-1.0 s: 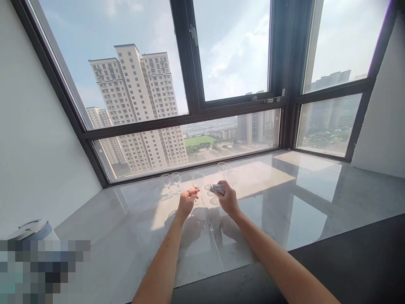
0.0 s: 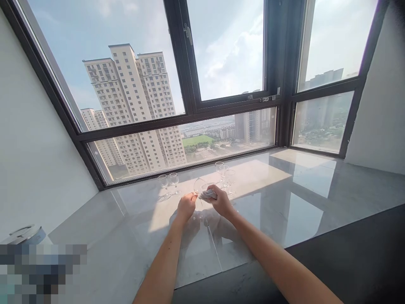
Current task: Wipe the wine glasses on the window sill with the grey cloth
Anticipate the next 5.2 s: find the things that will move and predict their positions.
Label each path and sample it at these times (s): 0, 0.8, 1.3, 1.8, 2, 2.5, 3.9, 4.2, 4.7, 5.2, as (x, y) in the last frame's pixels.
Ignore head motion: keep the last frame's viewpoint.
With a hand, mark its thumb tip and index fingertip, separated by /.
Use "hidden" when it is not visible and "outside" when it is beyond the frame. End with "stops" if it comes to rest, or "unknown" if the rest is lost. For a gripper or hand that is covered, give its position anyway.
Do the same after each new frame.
grey cloth: (208, 195) (213, 193) (223, 182) (219, 184) (218, 185) (210, 203) (212, 197) (213, 191) (218, 190) (211, 198)
clear wine glass: (201, 187) (207, 192) (201, 187) (208, 173) stops
clear wine glass: (173, 180) (173, 180) (173, 180) (173, 180) (173, 180) (174, 180) (180, 186) (198, 187) (205, 193) (205, 197)
left hand: (195, 195)/(196, 202) (195, 201)/(197, 207) (198, 199)/(200, 200) (211, 187)/(211, 183) (209, 185)/(208, 183) (180, 191)/(178, 188) (187, 194)/(189, 196) (191, 196)/(193, 198) (195, 200)/(197, 202) (194, 201)/(197, 202)
right hand: (211, 198)/(208, 192) (213, 197)/(212, 193) (221, 185)/(224, 182) (223, 190)/(220, 184) (222, 191)/(219, 184) (215, 208)/(211, 200) (216, 202)/(215, 201) (215, 196)/(216, 196) (217, 194)/(216, 195) (211, 202)/(213, 201)

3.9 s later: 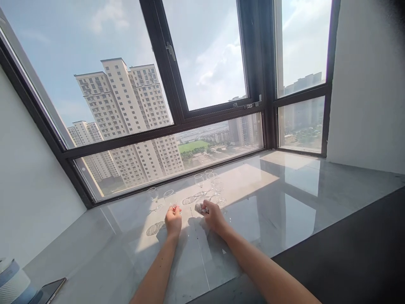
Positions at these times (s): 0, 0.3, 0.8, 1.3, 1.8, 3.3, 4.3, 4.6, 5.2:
grey cloth: (201, 209) (202, 202) (207, 200) (201, 210) (197, 210) (206, 203) (192, 214) (201, 205) (208, 196)
clear wine glass: (170, 198) (188, 198) (195, 205) (195, 209) (195, 210) (189, 197) (191, 208) (193, 196) (200, 185)
left hand: (177, 207)/(180, 209) (181, 208)/(184, 210) (185, 212)/(188, 214) (184, 213)/(187, 214) (187, 214)/(187, 219) (188, 207)/(188, 212) (183, 202)/(186, 204) (193, 206)/(193, 215) (204, 201)/(202, 198)
right hand: (206, 213)/(205, 212) (205, 207)/(205, 207) (206, 204)/(206, 205) (201, 214)/(203, 212) (198, 211)/(201, 212) (207, 200)/(207, 203) (194, 214)/(197, 213) (202, 204)/(202, 203) (212, 199)/(207, 197)

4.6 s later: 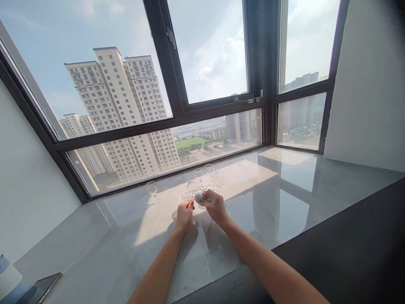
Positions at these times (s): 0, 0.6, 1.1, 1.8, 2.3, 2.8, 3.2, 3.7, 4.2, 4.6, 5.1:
grey cloth: (201, 198) (209, 190) (203, 205) (201, 213) (200, 215) (201, 206) (199, 201) (204, 199) (201, 200) (201, 203) (206, 193)
clear wine glass: (193, 190) (200, 179) stops
clear wine glass: (152, 189) (152, 189) (152, 189) (153, 189) (152, 190) (157, 186) (189, 199) (193, 201) (193, 193) (193, 201) (195, 199)
left hand: (193, 200)/(192, 209) (203, 196)/(202, 192) (171, 194)/(172, 193) (157, 199)/(147, 198) (158, 197)/(150, 195) (161, 196)/(163, 196) (186, 206)/(187, 210) (188, 212)/(192, 211) (186, 204)/(184, 213) (184, 210)/(186, 213) (191, 209)/(193, 214)
right hand: (203, 197)/(202, 197) (212, 193)/(208, 191) (208, 207)/(204, 205) (205, 213)/(200, 203) (203, 218)/(199, 215) (206, 210)/(200, 205) (204, 206)/(200, 204) (207, 201)/(203, 198) (201, 202)/(201, 200) (203, 204)/(202, 202) (206, 194)/(207, 192)

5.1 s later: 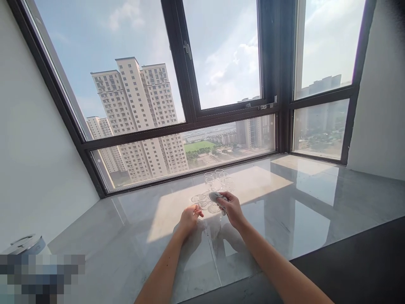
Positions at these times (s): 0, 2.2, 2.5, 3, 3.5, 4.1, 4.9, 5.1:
grey cloth: (216, 197) (258, 187) (261, 186) (256, 189) stops
clear wine glass: (205, 202) (222, 189) (217, 189) (218, 192) (218, 192) (215, 195) (166, 199) (159, 191)
left hand: (201, 211)/(203, 217) (221, 201)/(217, 210) (219, 202)/(217, 207) (221, 209)/(217, 212) (234, 219)/(228, 230) (225, 218)/(222, 207) (179, 209)/(176, 207) (172, 204)/(169, 202)
right hand: (216, 198)/(217, 196) (260, 194)/(260, 177) (260, 187)/(260, 179) (257, 190)/(257, 182) stops

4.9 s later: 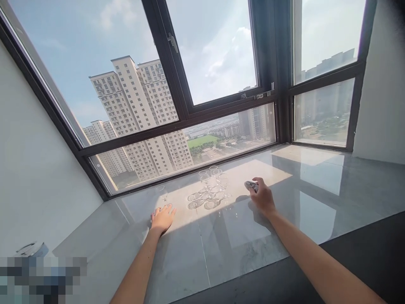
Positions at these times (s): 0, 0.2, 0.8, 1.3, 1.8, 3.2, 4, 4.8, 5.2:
clear wine glass: (207, 183) (207, 183) (207, 183) (205, 187) (162, 205) (149, 203) stops
clear wine glass: (161, 201) (154, 193) stops
clear wine glass: (221, 181) (221, 181) (221, 181) (221, 181) (221, 181) (219, 185) (148, 215) (147, 210) (147, 210)
clear wine glass: (216, 175) (216, 175) (216, 175) (216, 175) (216, 175) (216, 175) (216, 175) (217, 176) (195, 205)
left hand: (174, 210)/(173, 208) (168, 205)/(166, 203) (214, 208)/(212, 196) (214, 212)/(213, 204) (174, 224)/(173, 217) (230, 212)/(230, 205) (158, 231)/(157, 227) (229, 202)/(226, 194) (209, 231)/(208, 219)

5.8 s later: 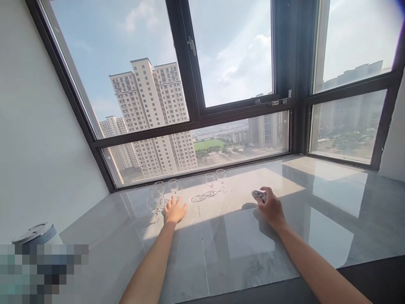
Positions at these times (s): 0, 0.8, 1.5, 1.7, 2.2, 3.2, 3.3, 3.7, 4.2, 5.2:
clear wine glass: (210, 179) (210, 180) (169, 201) stops
clear wine glass: (221, 176) (221, 176) (221, 176) (221, 176) (221, 176) (191, 208) (176, 207) (167, 207) stops
left hand: (184, 205)/(180, 200) (221, 203)/(217, 197) (182, 215)/(180, 211) (181, 213)/(179, 209) (219, 209)/(221, 206) (201, 233)/(201, 220) (189, 233)/(189, 220) (177, 224)/(178, 225) (185, 232)/(178, 242) (170, 218)/(163, 211)

